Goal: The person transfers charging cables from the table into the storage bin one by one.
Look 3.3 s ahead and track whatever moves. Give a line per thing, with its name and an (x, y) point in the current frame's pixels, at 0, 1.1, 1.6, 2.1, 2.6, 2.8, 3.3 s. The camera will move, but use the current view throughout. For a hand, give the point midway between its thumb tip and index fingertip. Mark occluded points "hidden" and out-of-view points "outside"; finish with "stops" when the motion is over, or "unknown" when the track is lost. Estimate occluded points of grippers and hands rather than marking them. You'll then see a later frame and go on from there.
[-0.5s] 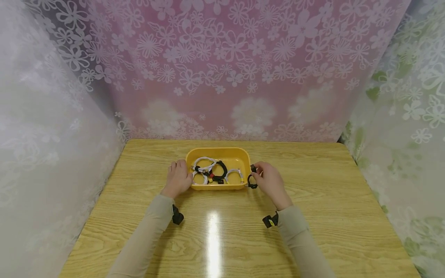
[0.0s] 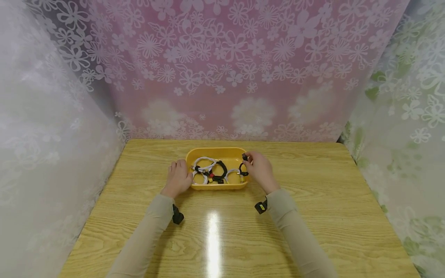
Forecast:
coiled black charging cable: (244, 167) (234, 161) (232, 161) stops
right hand: (248, 159) (239, 153) (235, 158) (235, 159) (234, 159) (233, 158) (237, 160)

